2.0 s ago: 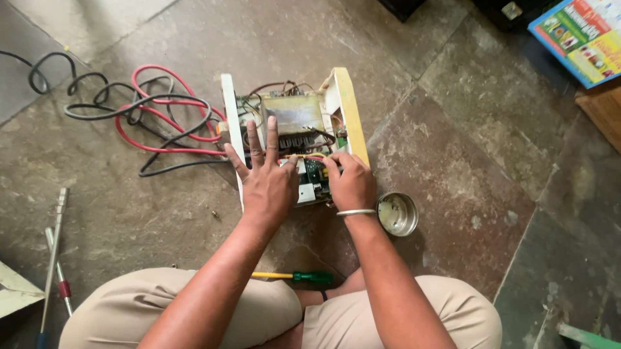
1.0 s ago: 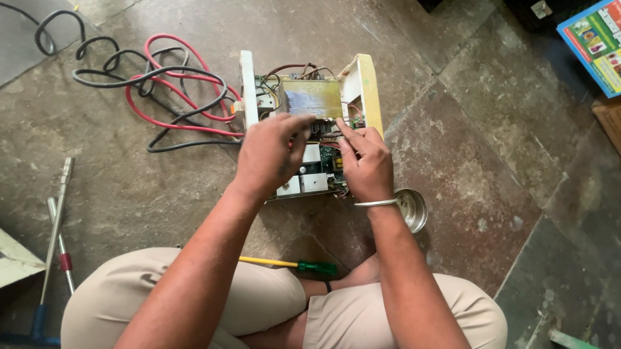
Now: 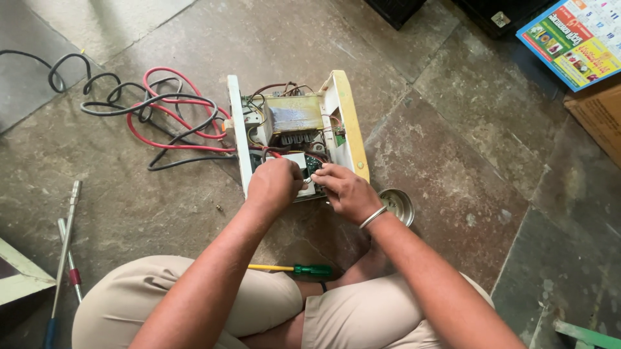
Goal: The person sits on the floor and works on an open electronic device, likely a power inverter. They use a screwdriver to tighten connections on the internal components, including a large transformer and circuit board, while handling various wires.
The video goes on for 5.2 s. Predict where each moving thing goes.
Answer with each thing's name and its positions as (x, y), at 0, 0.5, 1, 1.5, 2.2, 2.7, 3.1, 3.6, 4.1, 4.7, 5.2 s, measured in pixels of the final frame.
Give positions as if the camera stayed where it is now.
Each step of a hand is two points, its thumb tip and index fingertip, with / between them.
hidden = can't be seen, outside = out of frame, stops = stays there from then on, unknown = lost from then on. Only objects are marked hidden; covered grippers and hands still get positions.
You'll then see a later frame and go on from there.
brown wire with ring terminal: (311, 177) (315, 178) (318, 173) (323, 172) (321, 173) (319, 173) (312, 173) stops
left hand: (305, 185)/(297, 182) (301, 184)/(296, 179) (288, 176)/(282, 173) (226, 206)/(207, 196) (303, 201)/(301, 191) (303, 197)/(305, 176) (302, 197)/(305, 177) (288, 183)/(294, 167) (296, 184)/(304, 174) (310, 185)/(303, 181) (310, 186)/(306, 182)
right hand: (327, 189)/(313, 178) (330, 195)/(314, 181) (301, 212)/(301, 193) (284, 255)/(281, 240) (308, 192)/(298, 188) (325, 177)/(320, 168) (318, 179)/(311, 173) (320, 179)/(311, 169) (323, 176)/(312, 170) (319, 177)/(313, 171) (318, 177)/(313, 172)

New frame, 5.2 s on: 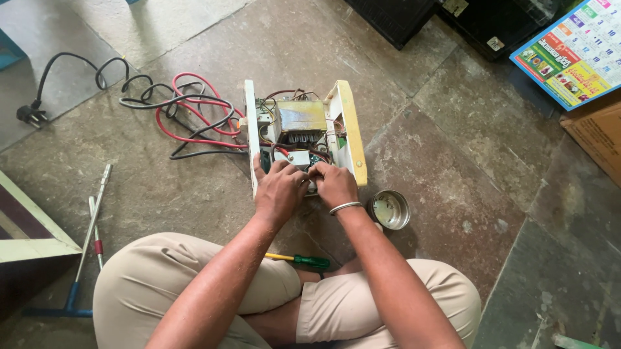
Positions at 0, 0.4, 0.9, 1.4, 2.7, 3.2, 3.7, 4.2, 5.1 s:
right hand: (315, 175)/(310, 171) (316, 177)/(311, 173) (317, 177)/(312, 173) (317, 179)/(311, 173) (318, 179)/(312, 171) (312, 176)/(320, 174) (309, 177)/(323, 181) (309, 177)/(324, 179) (310, 172)/(317, 187)

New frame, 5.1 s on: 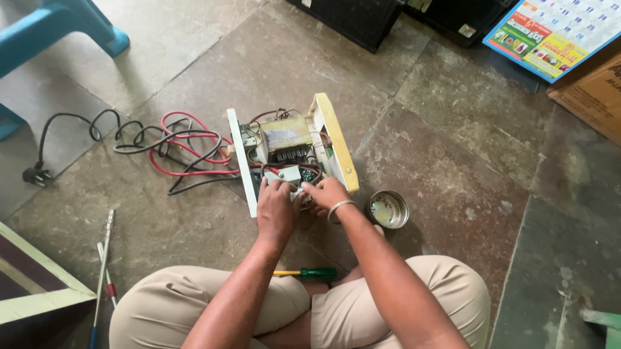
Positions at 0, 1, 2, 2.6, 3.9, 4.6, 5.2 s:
left hand: (302, 197)/(295, 193) (300, 199)/(294, 197) (302, 202)/(294, 193) (302, 202)/(297, 196) (300, 201)/(298, 179) (299, 200)/(294, 179) (296, 202)/(288, 171)

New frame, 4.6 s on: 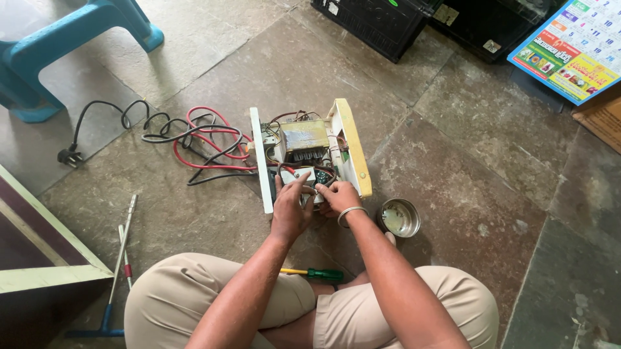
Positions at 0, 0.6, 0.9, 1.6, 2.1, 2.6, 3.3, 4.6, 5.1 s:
screwdriver with green handle and yellow shaft: (308, 272) (308, 272) (308, 272) (308, 272) (308, 272) (308, 272) (308, 272) (341, 183) (319, 185)
left hand: (312, 197)/(308, 175) (309, 198)/(303, 167) (312, 197)/(303, 168) (310, 199)/(306, 170) (310, 198)/(304, 167) (313, 196)/(299, 166) (311, 197)/(304, 170) (318, 211)/(318, 201) (306, 203)/(308, 193)
right hand: (317, 185)/(325, 198) (316, 186)/(324, 199) (315, 186)/(324, 199) (313, 187)/(324, 199) (313, 186)/(325, 198) (313, 185)/(325, 197) (312, 186)/(325, 197) (361, 188)/(371, 159) (332, 195)/(343, 166)

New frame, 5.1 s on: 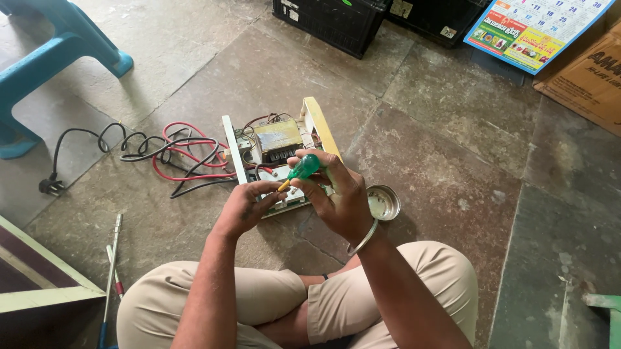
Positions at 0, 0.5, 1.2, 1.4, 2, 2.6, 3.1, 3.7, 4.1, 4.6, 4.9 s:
screwdriver with green handle and yellow shaft: (292, 177) (288, 175) (274, 163) (270, 159) (276, 157) (274, 157) (275, 157) (271, 167) (273, 163) (276, 153) (274, 160)
left hand: (283, 197)/(285, 188) (283, 197)/(280, 188) (276, 188)/(270, 180) (276, 188)/(270, 182) (275, 189)/(271, 184) (273, 190)/(271, 182) (277, 190)/(270, 182) (276, 189)/(272, 185) (275, 189)/(273, 189) (277, 188)/(273, 188) (274, 190)/(269, 191)
right hand: (296, 180)/(303, 152) (286, 183)/(286, 155) (262, 174)/(255, 169) (259, 170)/(268, 165) (265, 169)/(267, 164) (262, 170)/(257, 157) (267, 170)/(269, 162) (262, 178)/(256, 168) (261, 176)/(255, 170) (268, 165)/(272, 161) (263, 169)/(258, 164)

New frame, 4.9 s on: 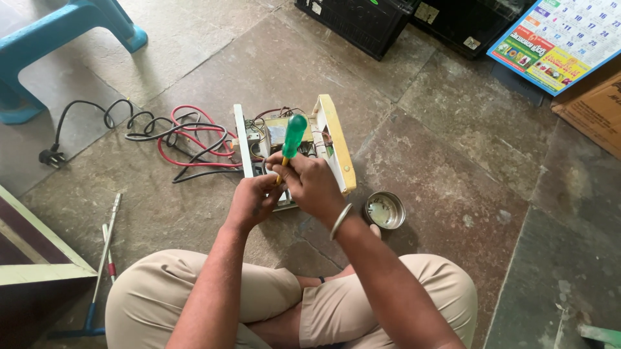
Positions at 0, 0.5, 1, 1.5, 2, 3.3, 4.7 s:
screwdriver with green handle and yellow shaft: (286, 158) (285, 156) (311, 150) (313, 155) (323, 153) (323, 163) (309, 132)
left hand: (282, 187)/(276, 188) (277, 189)/(276, 188) (305, 186)/(306, 173) (304, 184)/(305, 173) (306, 184)/(304, 175) (263, 156)/(267, 149) (287, 172)/(291, 158)
right hand: (275, 166)/(271, 160) (271, 162)/(273, 157) (301, 161)/(297, 155) (303, 162)/(298, 157) (307, 161)/(310, 157) (306, 171)/(299, 166) (289, 141)/(291, 138)

